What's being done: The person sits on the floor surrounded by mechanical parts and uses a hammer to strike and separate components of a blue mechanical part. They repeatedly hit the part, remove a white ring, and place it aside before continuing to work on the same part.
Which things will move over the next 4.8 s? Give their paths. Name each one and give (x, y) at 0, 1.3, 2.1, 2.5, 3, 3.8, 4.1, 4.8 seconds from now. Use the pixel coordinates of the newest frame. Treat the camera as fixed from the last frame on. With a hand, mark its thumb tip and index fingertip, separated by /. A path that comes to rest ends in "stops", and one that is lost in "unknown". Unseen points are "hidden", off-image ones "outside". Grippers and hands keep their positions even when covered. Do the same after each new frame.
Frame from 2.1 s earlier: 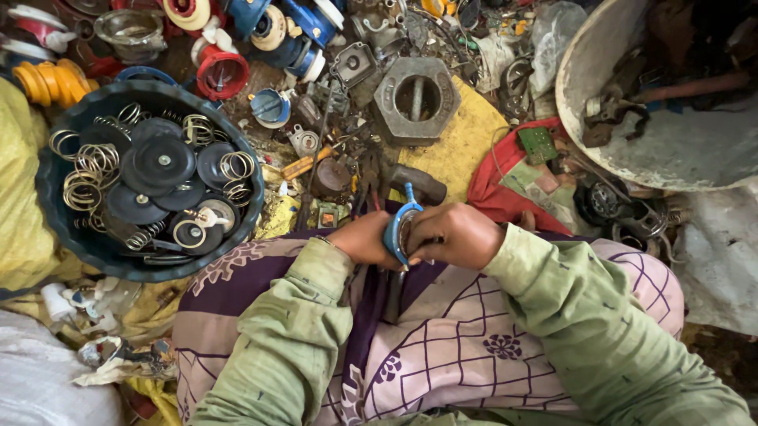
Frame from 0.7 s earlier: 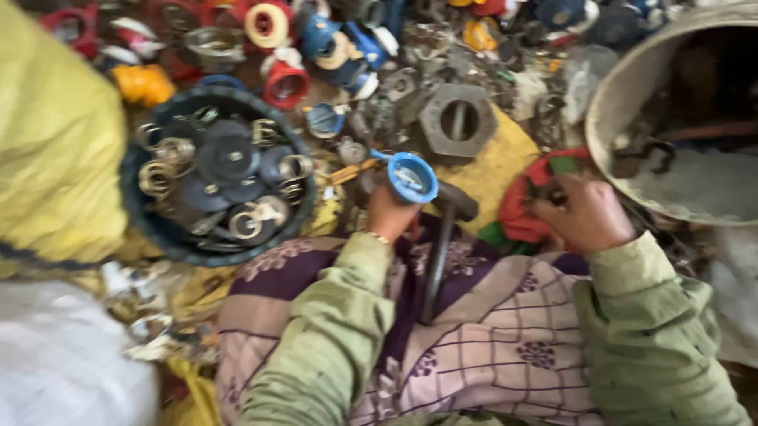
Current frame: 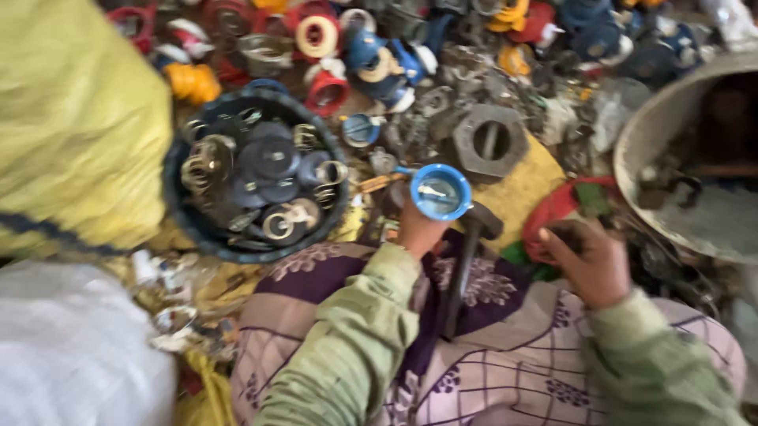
blue round regulator housing with spout: (439, 193) (519, 246) (540, 168) (573, 191) (608, 198) (584, 228) (566, 236) (537, 246)
red-handled pliers: (435, 221) (435, 221) (435, 221) (435, 221) (435, 221) (435, 221) (424, 198) (435, 207)
left hand: (462, 206)/(451, 189) (424, 214)/(413, 207) (403, 251)/(395, 249) (408, 253)/(408, 245) (414, 280)/(409, 275) (397, 185)/(384, 180) (413, 209)/(389, 205) (363, 204)/(374, 185)
right hand: (536, 233)/(539, 228) (550, 203)/(498, 212) (593, 166)/(556, 147) (629, 199)/(594, 171) (672, 211)/(642, 194) (638, 232)/(616, 213) (616, 232)/(591, 214) (563, 242)/(565, 209)

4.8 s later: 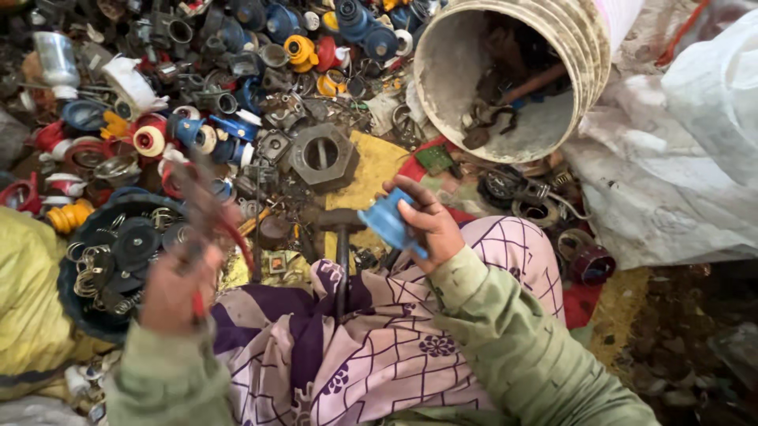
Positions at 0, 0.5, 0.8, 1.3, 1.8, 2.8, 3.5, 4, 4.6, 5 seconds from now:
blue round regulator housing with spout: (390, 220) (386, 235) (389, 228) (413, 205) (412, 209) hidden hidden hidden hidden hidden
red-handled pliers: (211, 231) (355, 316) (348, 318) (303, 325) (302, 256) (292, 270) stops
left hand: (217, 251)/(229, 233) (349, 372)/(351, 354) (336, 374)/(346, 348) (320, 317)/(325, 299) (319, 266)/(303, 247) outside (286, 218)/(286, 215) (305, 210)/(308, 206) (313, 219)/(319, 215) (319, 223)/(323, 220)
right hand: (404, 208)/(400, 180) (396, 222)/(393, 186) (400, 217)/(397, 182) (433, 196)/(415, 187) (431, 194)/(413, 191) (401, 217)/(391, 214) (402, 246)/(400, 233) (355, 189)/(363, 152) (387, 92)/(383, 57) (333, 96)/(333, 74)

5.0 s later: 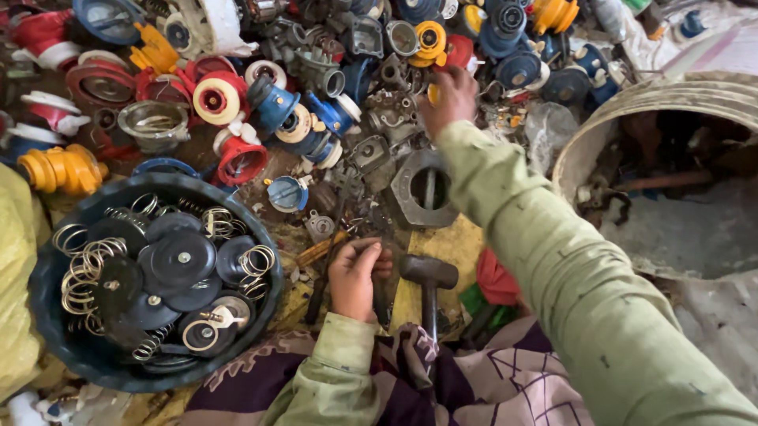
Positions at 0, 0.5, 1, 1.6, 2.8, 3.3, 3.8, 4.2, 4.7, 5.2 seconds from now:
dark blue regulator cover: (359, 77) (364, 82) (451, 186) (410, 249) hidden hidden hidden hidden hidden hidden
broken yellow regulator housing: (435, 92) (435, 92) (435, 92) (435, 92) (435, 92) (435, 92) (435, 92) (446, 94) (513, 189) (442, 276)
left hand: (374, 245)/(378, 241) (392, 251)/(394, 249) (395, 233)/(391, 218) (379, 237)/(389, 221) unknown
right hand: (419, 96)/(430, 73) (365, 75)/(377, 72) (492, 178)/(471, 171) (466, 257)/(447, 250) (427, 234)/(416, 237) (528, 203)/(536, 181) (454, 116)/(472, 89) (443, 103)/(460, 88) (527, 187)/(497, 180) (456, 247)/(428, 243)

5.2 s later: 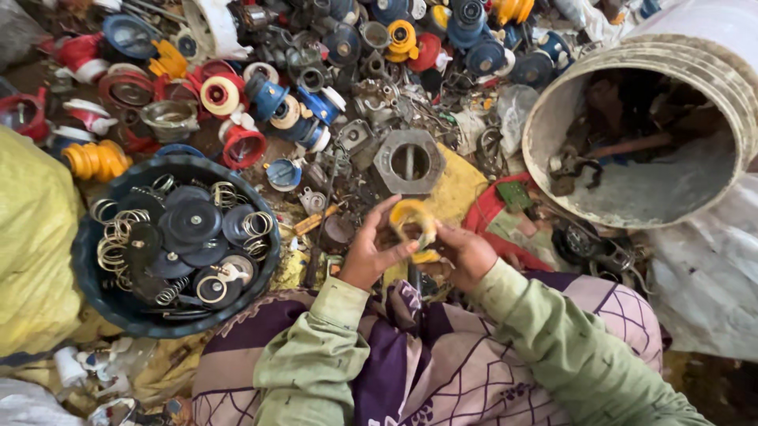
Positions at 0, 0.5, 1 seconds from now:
broken yellow regulator housing: (413, 228) (395, 216) (355, 223)
left hand: (411, 243)/(399, 200) (352, 220)/(358, 209) (321, 205)/(362, 193)
right hand: (441, 222)/(416, 221) (418, 244)/(402, 224) (465, 198)/(462, 169)

